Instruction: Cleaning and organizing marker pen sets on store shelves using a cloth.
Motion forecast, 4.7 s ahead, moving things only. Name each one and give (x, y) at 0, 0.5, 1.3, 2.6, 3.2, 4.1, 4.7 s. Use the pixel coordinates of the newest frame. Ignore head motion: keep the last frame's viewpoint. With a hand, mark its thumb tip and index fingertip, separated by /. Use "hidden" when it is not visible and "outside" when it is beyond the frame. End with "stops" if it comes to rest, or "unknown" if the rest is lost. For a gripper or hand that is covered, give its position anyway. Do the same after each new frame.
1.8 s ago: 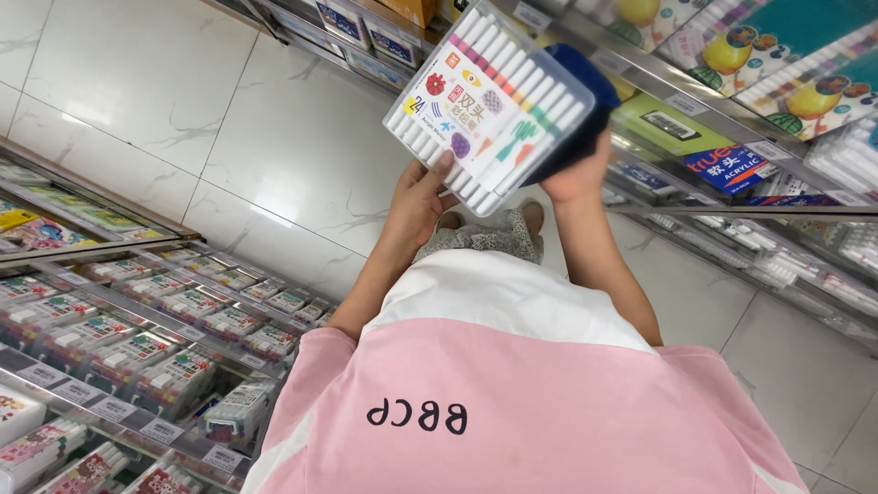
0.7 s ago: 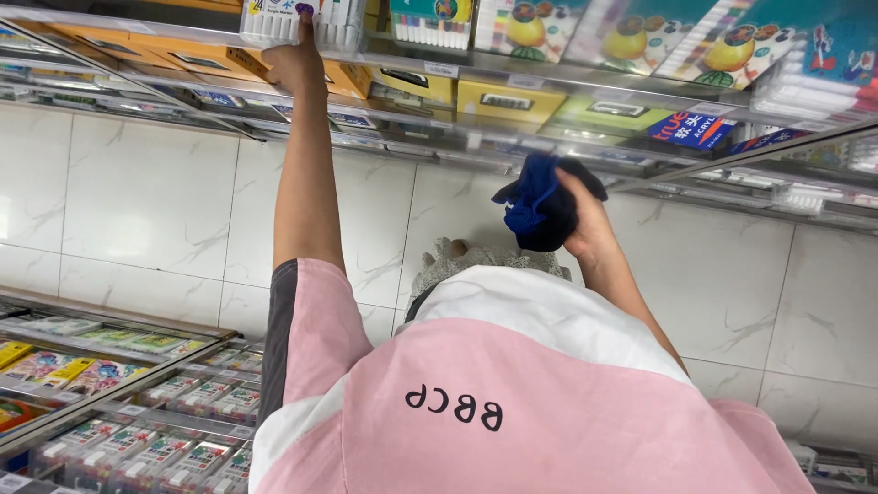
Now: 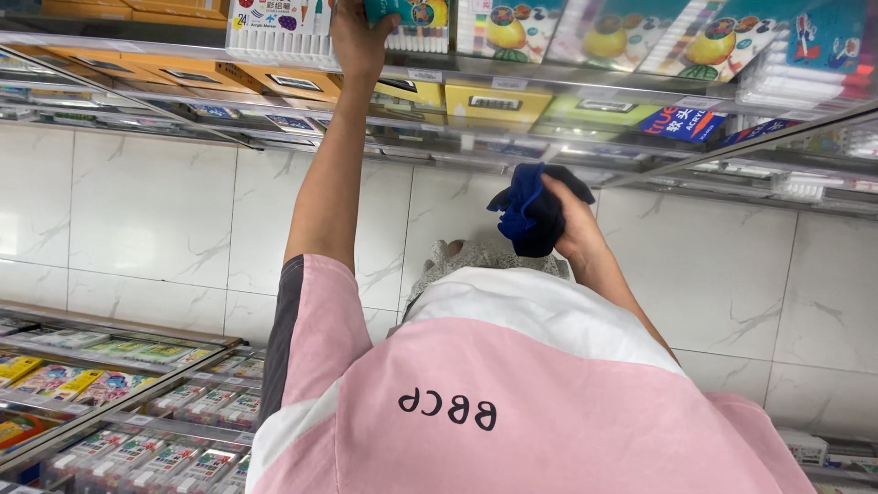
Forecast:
blue and black cleaning cloth: (535, 209) (540, 183) (531, 176) (561, 204) (563, 227) (605, 271) (627, 272)
small teal marker box: (409, 21) (397, 71) (467, 144) (413, 34) hidden hidden hidden
left hand: (396, 15)/outside (377, 74)/(363, 61) (430, 141)/(426, 131) (371, 12)/(368, 15) (425, 81)/(410, 72) (467, 113)/(476, 72) (551, 133)/(557, 104)
right hand: (548, 176)/(532, 175) (563, 150)/(540, 144) (558, 145)/(531, 132) (586, 181)/(566, 174) (591, 205)/(574, 197) (627, 250)/(611, 243) (649, 251)/(629, 244)

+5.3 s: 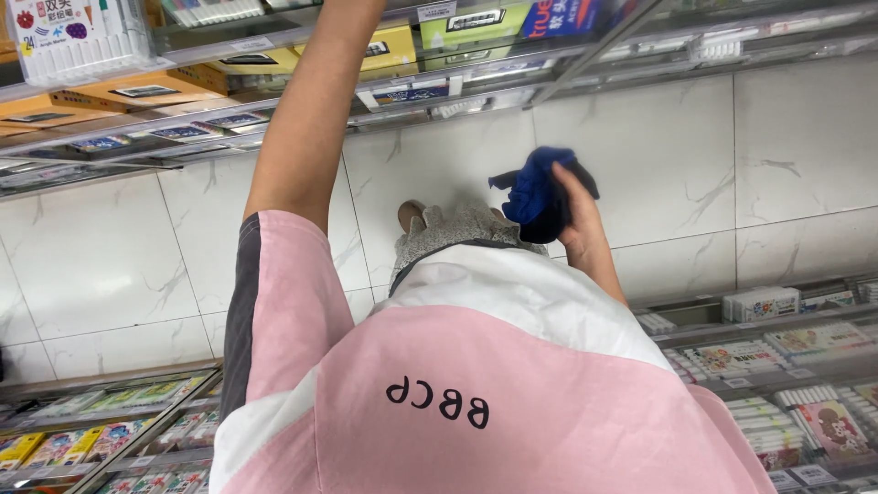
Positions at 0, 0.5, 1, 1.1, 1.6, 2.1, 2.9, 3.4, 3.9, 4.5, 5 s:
blue and black cleaning cloth: (543, 192) (550, 193) (545, 165) (562, 147) (493, 106) (510, 120) (587, 189) (582, 133) (543, 60) (488, 26) (470, 3)
large teal acrylic marker box: hidden hidden hidden (410, 32) (415, 117) (426, 132) (536, 105) (509, 94) outside outside outside
right hand: (557, 165)/(542, 163) (562, 165)/(546, 162) (581, 127)/(544, 127) (613, 110)/(566, 98) (462, 142)/(450, 92) (482, 167)/(477, 112) (625, 128)/(573, 113) (543, 133)/(545, 96) (522, 52)/(528, 31) (463, 38)/(469, 7) (438, 18)/outside

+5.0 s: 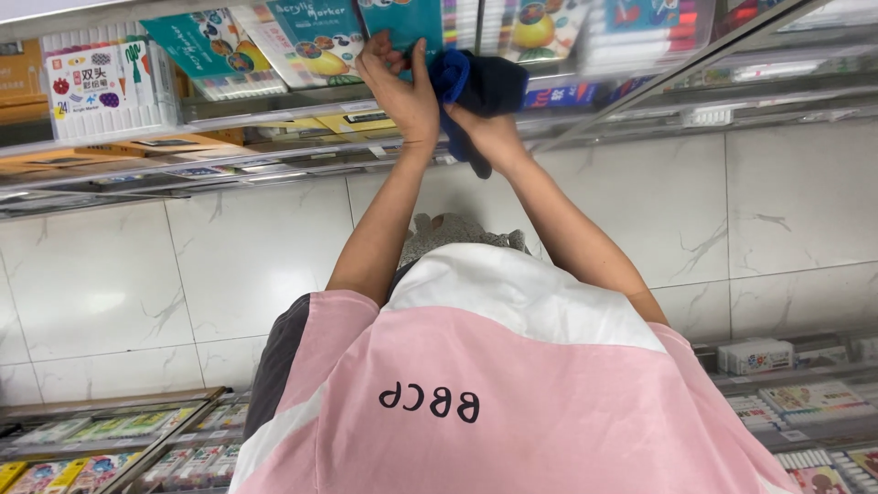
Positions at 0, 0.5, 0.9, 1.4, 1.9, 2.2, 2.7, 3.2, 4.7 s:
blue and black cleaning cloth: (477, 93) (494, 120) (566, 252) (596, 350) (660, 446) outside outside outside outside
left hand: (421, 40)/(386, 30) (443, 94)/(417, 78) (526, 183)/(530, 163) (589, 278)/(595, 272) (648, 385)/(657, 379) (719, 475)/(742, 470) outside outside outside
right hand: (448, 105)/(453, 77) (486, 123)/(501, 99) (569, 238)/(568, 233) (610, 347)/(605, 339) (676, 451)/(671, 440) outside outside outside outside

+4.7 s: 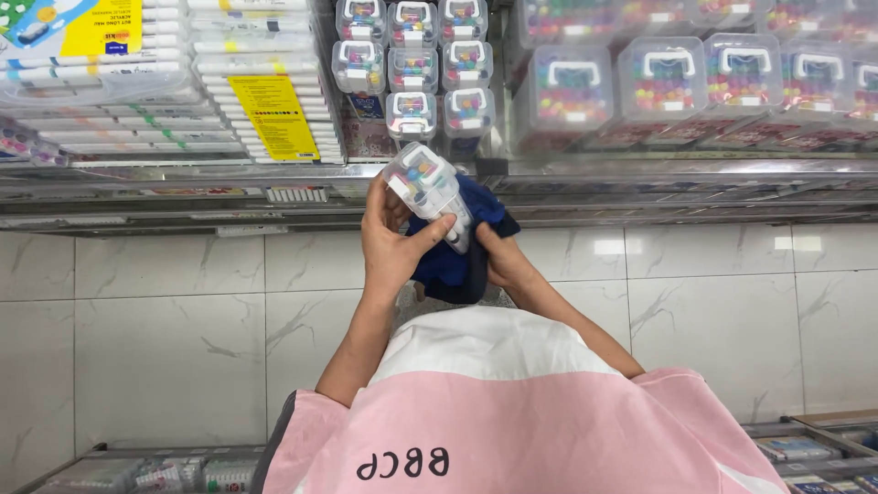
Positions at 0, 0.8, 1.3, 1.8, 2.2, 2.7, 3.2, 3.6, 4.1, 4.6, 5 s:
blue and black cleaning cloth: (466, 244) (472, 248) (490, 238) (499, 236) (507, 230) (521, 232) (484, 184) (514, 195) (502, 218) (515, 219) (512, 221)
small clear marker tub with white handle: (428, 195) (380, 199) (352, 115) stops
small clear marker tub with white handle: (410, 117) (410, 117) (410, 117) (410, 117) (410, 117) (404, 134) (456, 225) (470, 197) (450, 177) (400, 132) (404, 128)
left hand: (449, 219)/(404, 166) (408, 213)/(338, 167) (379, 128)/(320, 100) (378, 144)/(319, 108) (439, 138)/(390, 101) (429, 150)/(386, 119) (462, 236)/(448, 200) (499, 229)/(450, 181) (480, 200)/(424, 166) (424, 130)/(370, 119) (427, 129)/(378, 114)
right hand: (476, 225)/(461, 201) (476, 207)/(460, 216) (495, 207)/(482, 209) (505, 206)/(491, 207) (510, 204)/(499, 203) (519, 219)/(513, 205) (470, 239)/(469, 193) (495, 225)/(488, 199) (491, 214)/(488, 194) (512, 209)/(509, 197) (508, 211)/(507, 200)

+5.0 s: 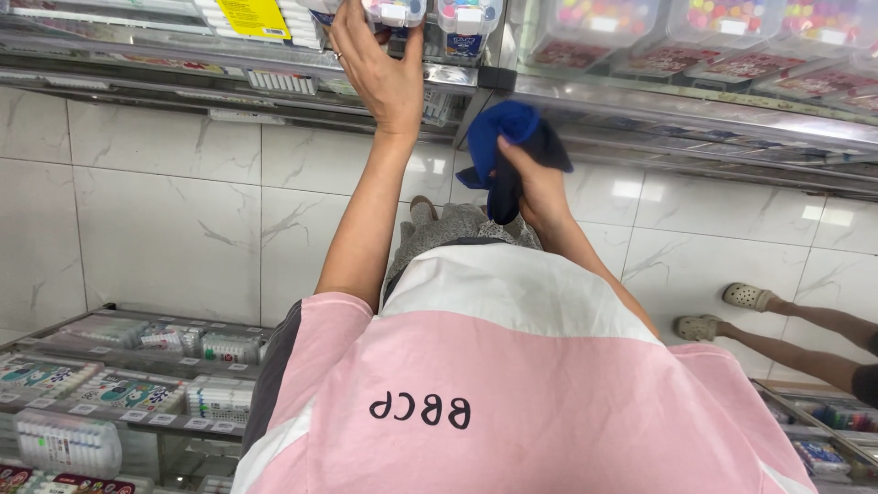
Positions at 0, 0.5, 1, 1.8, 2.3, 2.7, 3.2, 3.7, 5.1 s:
blue and black cleaning cloth: (508, 154) (493, 153) (503, 117) (603, 26) (572, 56) (575, 64) (575, 80) (526, 37) (686, 63)
small clear marker tub with white handle: (392, 16) (387, 5) (375, 0) stops
small clear marker tub with white handle: (468, 23) (468, 23) (468, 23) (493, 24) (534, 41) outside (536, 12) (536, 60) (449, 16)
left hand: (422, 21)/outside (415, 22)/outside (445, 47)/(386, 10) (505, 65)/outside (564, 79)/outside (565, 41)/outside (563, 59)/outside (555, 109)/outside (483, 45)/(411, 9)
right hand: (504, 142)/(507, 127) (489, 141)/(493, 124) (492, 117)/(506, 90) (568, 89)/(571, 9) (536, 85)/(545, 36) (540, 93)/(559, 20) (591, 58)/(563, 44) (560, 20)/(522, 51) (731, 21)/(724, 1)

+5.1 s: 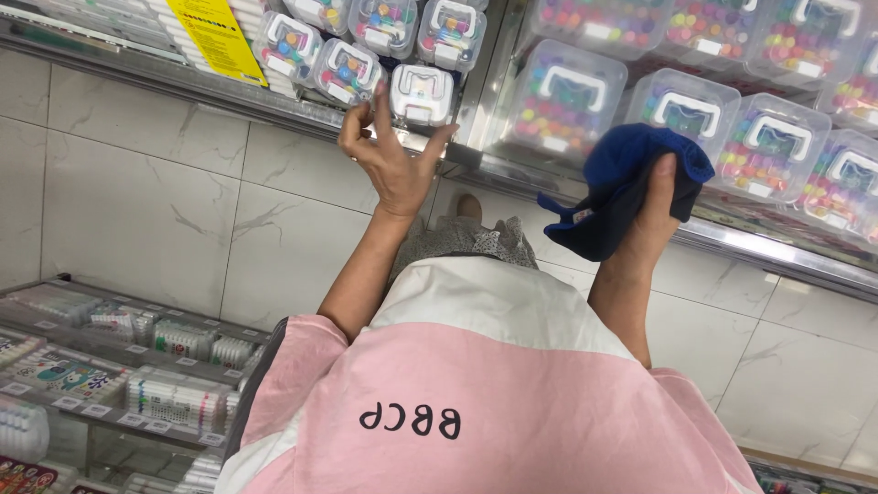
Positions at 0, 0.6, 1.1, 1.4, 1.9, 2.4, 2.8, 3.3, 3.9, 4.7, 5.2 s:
blue and black cleaning cloth: (628, 185) (648, 191) (702, 196) (705, 190) (623, 175) (519, 192) (499, 282) (494, 245) (525, 277) (553, 289) (584, 294)
large clear marker tub with white handle: (562, 102) (562, 102) (562, 102) (561, 100) (545, 142) (467, 228) (444, 246) (409, 297) (453, 334) (523, 191) (537, 108)
left hand: (452, 125)/(382, 90) (453, 139)/(358, 101) (568, 170)/(504, 98) (581, 159)/(496, 100) (551, 194)/(493, 138) (504, 255)/(450, 217) (482, 282)/(392, 249) (466, 336)/(341, 307) (441, 387)/(387, 281) (554, 237)/(452, 189) (570, 128)/(489, 93)
right hand: (668, 161)/(667, 138) (690, 168)/(685, 146) (759, 180)/(753, 154) (748, 185)/(743, 155) (583, 225)/(598, 167) (487, 216)/(496, 175) (459, 310)/(452, 270) (471, 277)/(475, 235) (522, 285)/(481, 230) (569, 251)/(538, 241) (624, 271)/(592, 259)

